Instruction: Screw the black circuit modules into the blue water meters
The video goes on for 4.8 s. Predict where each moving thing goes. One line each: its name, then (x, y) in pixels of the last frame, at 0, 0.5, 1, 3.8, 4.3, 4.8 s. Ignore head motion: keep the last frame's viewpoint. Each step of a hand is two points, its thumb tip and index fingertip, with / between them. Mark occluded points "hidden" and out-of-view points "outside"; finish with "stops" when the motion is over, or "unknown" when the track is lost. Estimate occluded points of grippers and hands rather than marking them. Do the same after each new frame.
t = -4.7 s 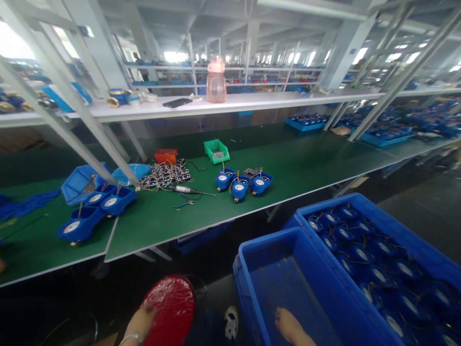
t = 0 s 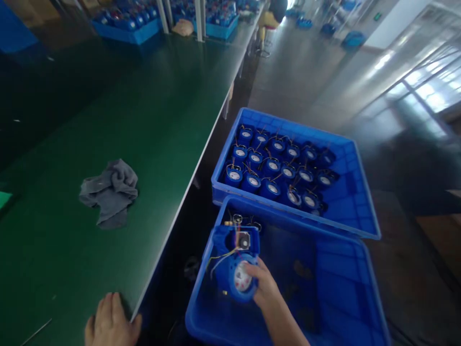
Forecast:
blue water meter: (238, 263) (274, 251) (271, 242) hidden hidden hidden
right hand: (246, 268)/(243, 257) (277, 249)/(275, 248) (275, 243)/(274, 245) (196, 306)/(205, 306) unknown

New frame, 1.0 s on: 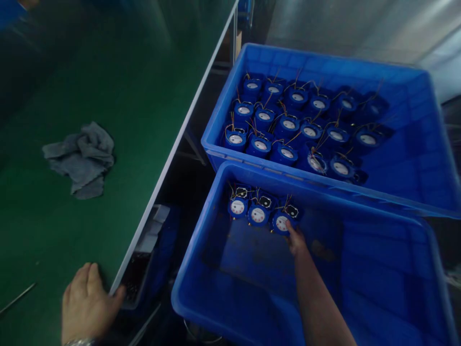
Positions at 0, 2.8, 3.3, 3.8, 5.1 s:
right hand: (288, 221)/(287, 223) (181, 286)/(193, 286) unknown

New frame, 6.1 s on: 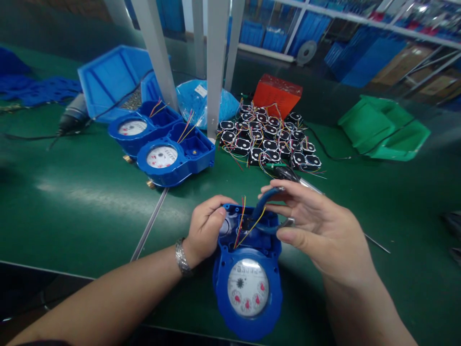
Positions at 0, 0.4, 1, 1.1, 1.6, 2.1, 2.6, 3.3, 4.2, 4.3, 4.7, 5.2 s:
blue water meter: (249, 271) (248, 270) (248, 271) (248, 271) (247, 271) (248, 270) (248, 269) (251, 299) (250, 294) (249, 297) (245, 299) (242, 294)
blue-handled pliers: (265, 213) (264, 214) (263, 214) (263, 214) (330, 210) (313, 243) (313, 243) (313, 243) (313, 243) (313, 243) hidden hidden
black circuit module: hidden hidden hidden hidden hidden (316, 162) (311, 166) (344, 195) (306, 243) (294, 242) (263, 234) (257, 236)
left hand: (225, 207)/(237, 209) (226, 206)/(237, 208) (226, 207)/(237, 209) (226, 206)/(237, 209) (227, 208)/(236, 210) (227, 209)/(236, 211) (230, 209)/(236, 210) (242, 210)/(242, 185) (246, 225)/(230, 229) (241, 223)/(233, 227) (233, 219)/(236, 234) (231, 215)/(236, 227)
right hand: (276, 231)/(275, 185) (272, 229)/(276, 185) (269, 226)/(274, 185) (269, 226)/(275, 185) (313, 213)/(322, 185) (319, 180)/(319, 173) (311, 170)/(316, 165) (342, 203)/(354, 179) (300, 256)/(304, 232) (290, 254)/(293, 232) (264, 246)/(260, 226) (261, 246)/(252, 227)

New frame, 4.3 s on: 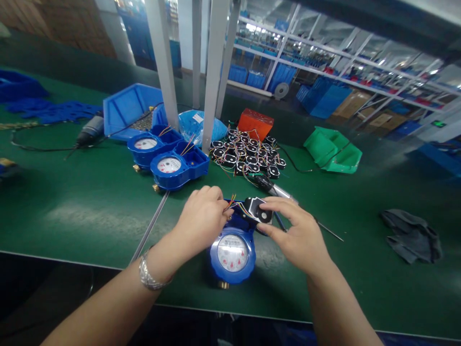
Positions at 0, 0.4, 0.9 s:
black circuit module: (259, 210) (242, 211) (239, 214)
right hand: (260, 223)/(260, 207) (244, 222)/(241, 208) (243, 224)/(236, 210)

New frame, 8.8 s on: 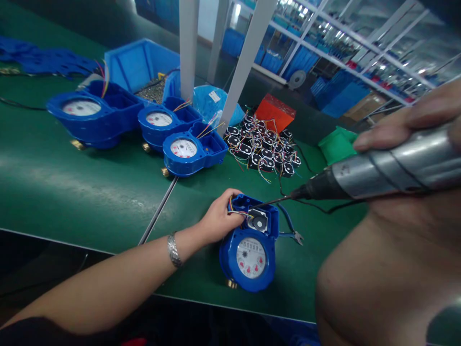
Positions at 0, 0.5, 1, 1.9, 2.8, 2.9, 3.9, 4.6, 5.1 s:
blue water meter: (194, 150) (194, 150) (194, 150) (194, 150) (194, 150) (194, 150) (204, 165) (238, 210) (241, 217)
silver electric screwdriver: hidden (363, 142) (361, 137) outside (314, 197) (317, 197) (321, 203) stops
left hand: (244, 215)/(244, 200) (242, 215)/(241, 199) (241, 214)/(242, 199) (239, 213)/(240, 201) (215, 187)/(215, 156) (182, 150)/(173, 133) (201, 170)/(193, 157) (237, 235)/(220, 201) (241, 243)/(221, 207)

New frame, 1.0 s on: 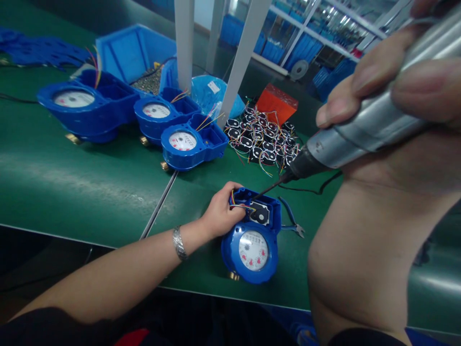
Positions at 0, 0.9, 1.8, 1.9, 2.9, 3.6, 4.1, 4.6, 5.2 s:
blue water meter: (252, 239) (251, 239) (251, 240) (251, 240) hidden hidden hidden (370, 245) (370, 245)
blue water meter: (193, 143) (193, 143) (193, 143) (193, 143) (204, 158) (239, 204) (243, 211) (245, 212) (254, 238)
blue-handled pliers: (292, 222) (292, 222) (292, 222) (292, 222) (292, 222) (292, 222) (292, 222) (292, 222) (281, 213)
black circuit module: (259, 213) (255, 212) (254, 212) (254, 212) hidden hidden hidden (376, 233) (376, 233)
silver electric screwdriver: (371, 125) outside (316, 191) (319, 191) (324, 197) stops
left hand: (243, 207)/(244, 193) (241, 207)/(242, 195) (217, 180)/(216, 148) (181, 143)/(171, 125) (202, 163)/(193, 150) (240, 228)/(222, 195) (244, 236)/(223, 201) (246, 178)/(238, 167) (253, 197)/(251, 193)

